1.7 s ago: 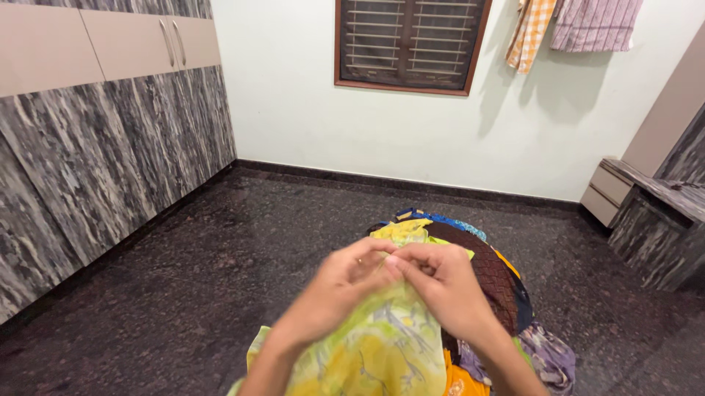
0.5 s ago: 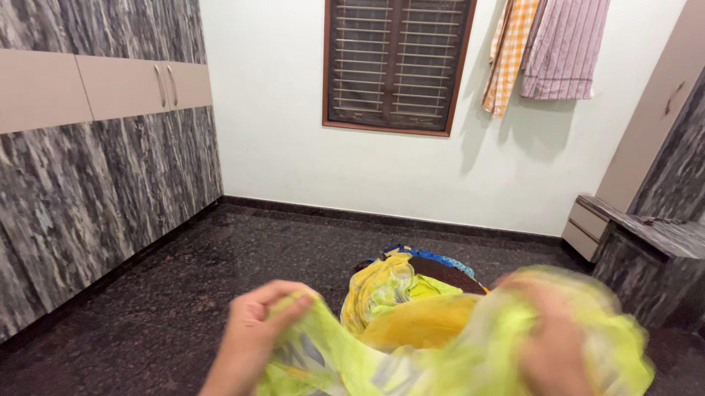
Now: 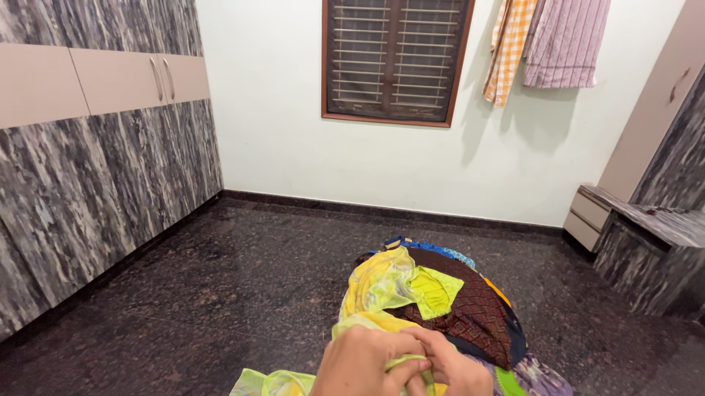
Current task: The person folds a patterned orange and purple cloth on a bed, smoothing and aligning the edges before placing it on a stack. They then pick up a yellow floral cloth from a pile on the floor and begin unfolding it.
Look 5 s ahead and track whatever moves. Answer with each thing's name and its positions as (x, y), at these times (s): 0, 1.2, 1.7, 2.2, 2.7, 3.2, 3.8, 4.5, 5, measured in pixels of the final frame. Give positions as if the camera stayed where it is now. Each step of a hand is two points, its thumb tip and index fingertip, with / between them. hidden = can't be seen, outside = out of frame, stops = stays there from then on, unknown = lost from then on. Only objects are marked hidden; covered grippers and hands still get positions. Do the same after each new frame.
yellow-green floral cloth: (374, 314) (377, 317) (370, 352) (384, 352) (370, 333) (363, 351) (386, 335) (348, 349) outside
left hand: (420, 364)/(421, 350) (391, 369)/(386, 369) (288, 325)/(290, 320) (271, 340)/(262, 327) (387, 388)/(389, 386) (277, 332)/(281, 326) (385, 387)/(381, 370) (247, 293)/(253, 292) (387, 361)/(383, 339)
right hand: (414, 364)/(411, 327) (402, 378)/(396, 364) (484, 350)/(481, 339) (460, 359)/(455, 360) (416, 391)/(413, 392) (489, 339)/(482, 324) (387, 371)/(384, 371) (528, 310)/(518, 293) (401, 344)/(407, 338)

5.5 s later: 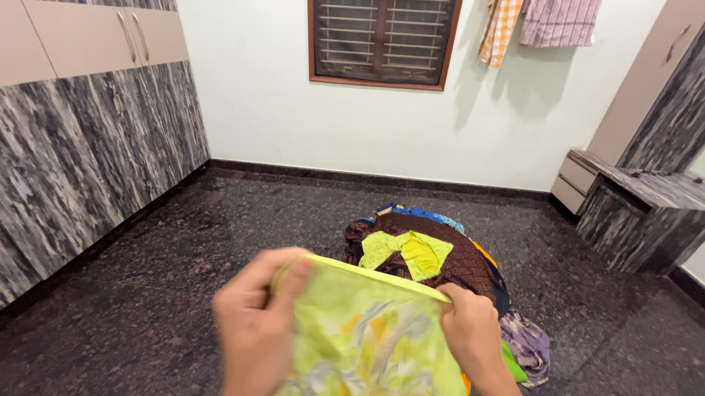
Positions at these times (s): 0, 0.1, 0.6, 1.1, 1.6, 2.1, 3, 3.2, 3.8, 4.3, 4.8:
yellow-green floral cloth: (369, 341) (346, 336) (377, 362) (370, 340) (378, 364) (376, 356) (325, 328) (354, 357) (387, 363) (394, 355) (364, 335)
left hand: (303, 268)/(309, 264) (248, 259)/(256, 254) (374, 323)/(367, 290) (310, 274)/(312, 272) (357, 332)/(354, 299) (365, 299)/(366, 286) (213, 260)/(221, 257) (272, 287)/(267, 271) (397, 311)/(400, 313) (356, 367)/(347, 360) (272, 281)/(277, 294)
right hand: (448, 303)/(440, 293) (461, 299)/(454, 287) (407, 302)/(405, 293) (445, 302)/(435, 291) (405, 302)/(402, 306) (416, 309)/(406, 294) (515, 270)/(500, 258) (470, 281)/(456, 281) (415, 304)/(408, 301) (489, 265)/(479, 255) (559, 240)/(560, 239)

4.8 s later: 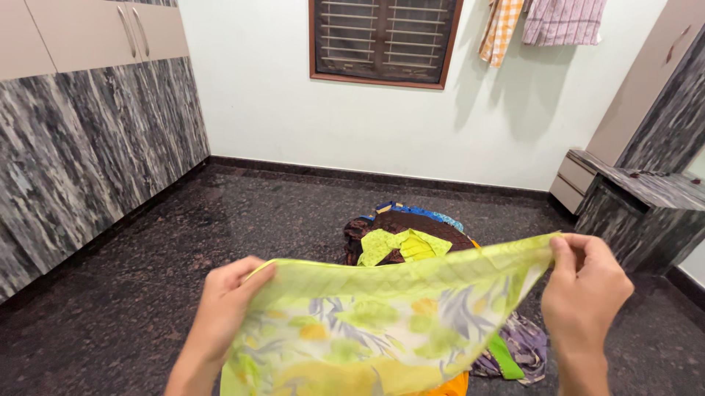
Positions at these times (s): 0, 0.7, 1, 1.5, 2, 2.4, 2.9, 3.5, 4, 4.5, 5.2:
yellow-green floral cloth: (363, 330) (383, 353) (389, 350) (376, 340) (374, 344) (373, 351) (389, 359) (383, 337) (375, 341) (381, 346) (376, 356)
left hand: (271, 275)/(277, 289) (373, 302)/(364, 301) (341, 298)/(343, 299) (248, 296)/(249, 280) (182, 288)/(187, 283) (221, 260)/(228, 278) (392, 285)/(396, 282) (276, 297)/(281, 271) (219, 284)/(221, 275) (241, 264)/(242, 268) (374, 288)/(363, 288)
right hand: (559, 236)/(561, 235) (430, 270)/(418, 267) (455, 261)/(444, 254) (513, 258)/(502, 249) (552, 264)/(536, 257) (518, 270)/(517, 271) (393, 302)/(378, 288) (490, 271)/(474, 266) (580, 243)/(560, 244) (573, 230)/(559, 253) (408, 276)/(409, 285)

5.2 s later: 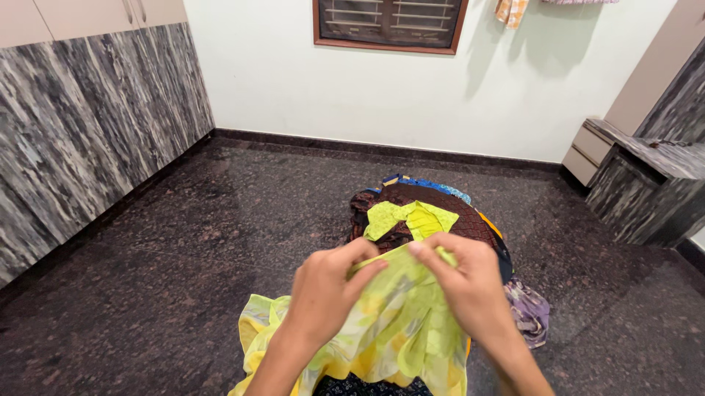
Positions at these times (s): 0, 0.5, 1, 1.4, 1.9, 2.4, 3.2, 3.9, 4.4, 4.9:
yellow-green floral cloth: (380, 330) (401, 314) (384, 328) (389, 336) (384, 317) (415, 309) (394, 322) (391, 299) (392, 315) (383, 311)
left hand: (379, 263)/(367, 263) (228, 255)/(225, 248) (331, 230)/(326, 238) (408, 247)/(401, 244) (354, 247)/(353, 240) (250, 245)/(259, 238) (400, 222)/(401, 221) (274, 228)/(267, 232) (240, 226)/(250, 236) (326, 218)/(323, 228)
right hand: (414, 251)/(415, 260) (619, 228)/(604, 235) (476, 238)/(490, 263) (403, 261)/(398, 252) (432, 253)/(425, 247) (684, 235)/(663, 236) (409, 239)/(402, 232) (515, 208)/(502, 212) (636, 203)/(609, 218) (454, 230)/(469, 226)

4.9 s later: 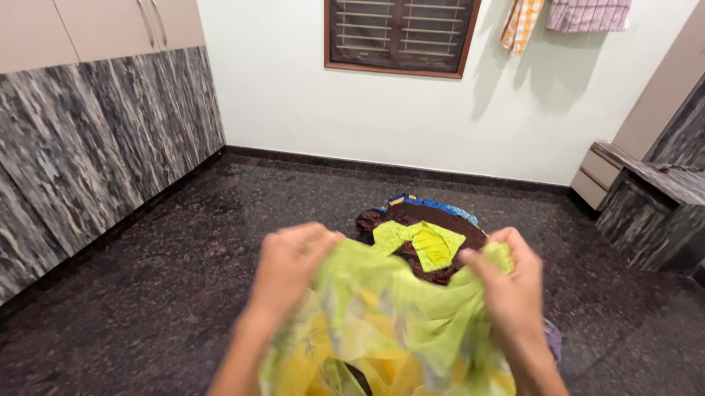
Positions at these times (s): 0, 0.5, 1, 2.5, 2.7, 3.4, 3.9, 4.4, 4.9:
yellow-green floral cloth: (391, 330) (405, 351) (392, 331) (398, 329) (393, 339) (409, 351) (390, 342) (410, 334) (412, 338)
left hand: (336, 236)/(333, 246) (411, 278)/(424, 258) (333, 272)/(337, 265) (249, 275)/(250, 273) (250, 261)/(254, 260) (413, 287)/(418, 276) (319, 272)/(316, 272) (271, 290)/(269, 286) (280, 275)/(283, 276)
right hand: (461, 250)/(476, 247) (421, 277)/(416, 268) (447, 271)/(440, 283) (570, 244)/(548, 259) (553, 256)/(533, 267) (422, 287)/(418, 283) (455, 280)/(451, 286) (555, 247)/(545, 248) (580, 247)/(570, 252)

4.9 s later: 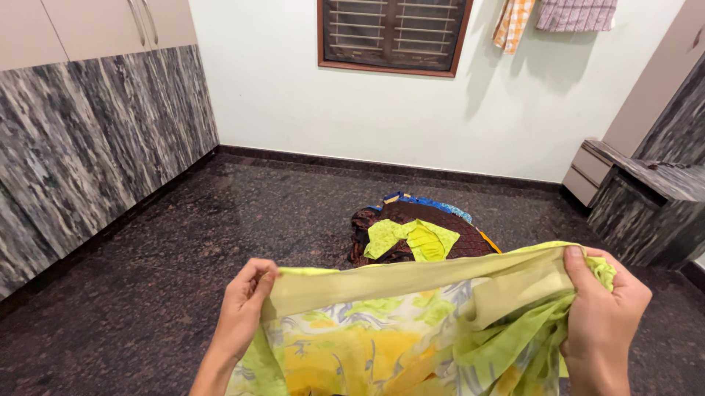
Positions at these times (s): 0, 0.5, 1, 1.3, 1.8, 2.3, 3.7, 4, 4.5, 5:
yellow-green floral cloth: (408, 335) (409, 333) (424, 346) (433, 339) (434, 341) (395, 339) (432, 328) (449, 333) (453, 337) (381, 307)
left hand: (275, 274)/(278, 275) (281, 279)/(277, 275) (335, 278)/(332, 272) (404, 313)/(397, 296) (347, 332)/(344, 330) (299, 243)/(306, 253) (250, 269)/(248, 267) (367, 286)/(361, 278) (382, 340)/(374, 332) (264, 188)/(262, 190)
right hand: (573, 244)/(563, 249) (576, 250)/(567, 253) (501, 248)/(494, 257) (472, 244)/(466, 253) (533, 232)/(520, 244) (538, 259)/(543, 275) (591, 236)/(585, 240) (525, 231)/(521, 237) (540, 229)/(535, 235) (519, 242)/(525, 251)

